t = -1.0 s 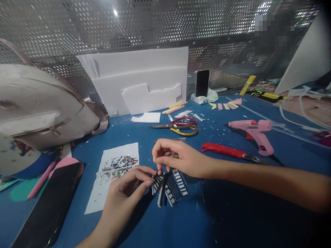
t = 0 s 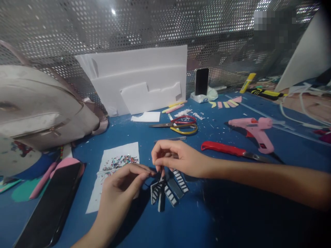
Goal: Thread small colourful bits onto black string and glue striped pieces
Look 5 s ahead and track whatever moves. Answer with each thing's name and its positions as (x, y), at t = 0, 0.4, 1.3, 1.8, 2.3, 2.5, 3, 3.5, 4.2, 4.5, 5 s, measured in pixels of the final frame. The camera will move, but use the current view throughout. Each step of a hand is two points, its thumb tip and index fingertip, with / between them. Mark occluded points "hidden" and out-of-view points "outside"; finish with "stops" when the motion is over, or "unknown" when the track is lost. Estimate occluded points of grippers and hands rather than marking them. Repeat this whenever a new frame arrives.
left hand: (147, 173)/(149, 179) (152, 172)/(152, 175) (158, 180)/(158, 185) (159, 181)/(158, 183) (153, 170)/(156, 178) (151, 169)/(152, 174) (155, 173)/(152, 180) (154, 172)/(150, 179) (150, 169)/(146, 177) (152, 169)/(148, 178) (151, 171)/(147, 176)
right hand: (156, 163)/(157, 165) (152, 172)/(155, 174) (154, 174)/(148, 177) (154, 176)/(156, 177) (154, 170)/(157, 169) (155, 168)/(157, 168) (155, 170)/(158, 169) (156, 177)/(156, 175) (156, 168)/(158, 169) (155, 172)/(158, 172) (156, 178)/(158, 178)

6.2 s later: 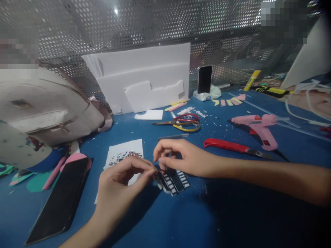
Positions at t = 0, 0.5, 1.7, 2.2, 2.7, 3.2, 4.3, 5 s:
bunch of black-and-white striped pieces on black string: (172, 180) (165, 182) stops
left hand: (155, 170)/(154, 174) (151, 173)/(154, 174) (152, 164)/(150, 170) (153, 164)/(151, 170) (155, 163)/(152, 168) (154, 161)/(150, 169) (156, 165)/(155, 171) (152, 163)/(149, 171)
right hand: (162, 161)/(156, 163) (158, 177)/(156, 179) (158, 170)/(160, 169) (158, 168)/(162, 167) (160, 167)/(161, 169) (160, 165)/(161, 167) (156, 166)/(160, 167) (156, 168)/(160, 168)

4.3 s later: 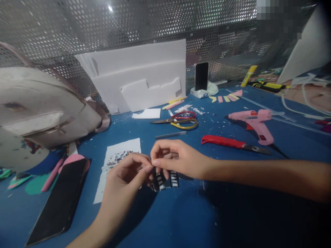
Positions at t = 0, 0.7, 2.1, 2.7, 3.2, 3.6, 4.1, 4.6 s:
left hand: (153, 164)/(151, 170) (148, 162)/(146, 169) (158, 171)/(152, 168) (160, 173)/(160, 176) (153, 166)/(152, 166) (150, 162)/(148, 167) stops
right hand: (152, 165)/(156, 165) (152, 167)/(156, 167) (156, 171)/(155, 171) (158, 169)/(152, 172) (153, 183)/(157, 176) (155, 172)/(157, 171) (158, 165)/(159, 169) (159, 165)/(161, 168)

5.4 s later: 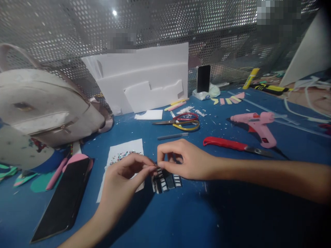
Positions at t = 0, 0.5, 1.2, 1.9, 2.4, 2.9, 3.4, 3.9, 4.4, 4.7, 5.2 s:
left hand: (153, 167)/(152, 168) (152, 166)/(151, 163) (148, 162)/(147, 164) (152, 165)/(141, 160) (155, 166)/(141, 160) (156, 167)/(141, 161) (156, 166)/(142, 161) (156, 166)/(142, 161) (157, 166)/(143, 161) (157, 166)/(145, 163) (158, 168)/(146, 165)
right hand: (162, 166)/(164, 169) (161, 164)/(162, 166) (158, 158)/(162, 160) (157, 163)/(162, 162) (159, 166)/(163, 166) (159, 166)/(163, 164) (159, 165)/(163, 164) (160, 166)/(163, 164) (160, 166)/(163, 165) (160, 166)/(163, 166) (161, 167)/(164, 168)

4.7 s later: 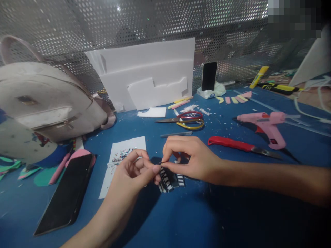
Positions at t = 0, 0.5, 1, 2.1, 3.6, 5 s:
left hand: (162, 165)/(149, 161) (163, 166)/(150, 163) (161, 164)/(148, 164) (159, 165)/(146, 164) (159, 168)/(154, 166) (159, 167)/(157, 168)

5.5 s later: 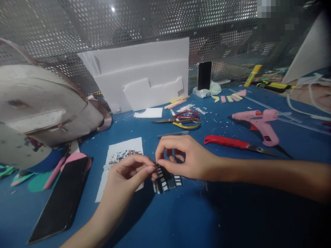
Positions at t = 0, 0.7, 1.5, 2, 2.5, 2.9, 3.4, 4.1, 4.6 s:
right hand: (161, 163)/(160, 165) (160, 158)/(162, 161) (159, 156)/(162, 159) (160, 162)/(165, 164) (162, 162)/(166, 164) (162, 161)/(165, 164) (161, 162)/(164, 164) (157, 168)/(159, 166) (157, 171)/(164, 167)

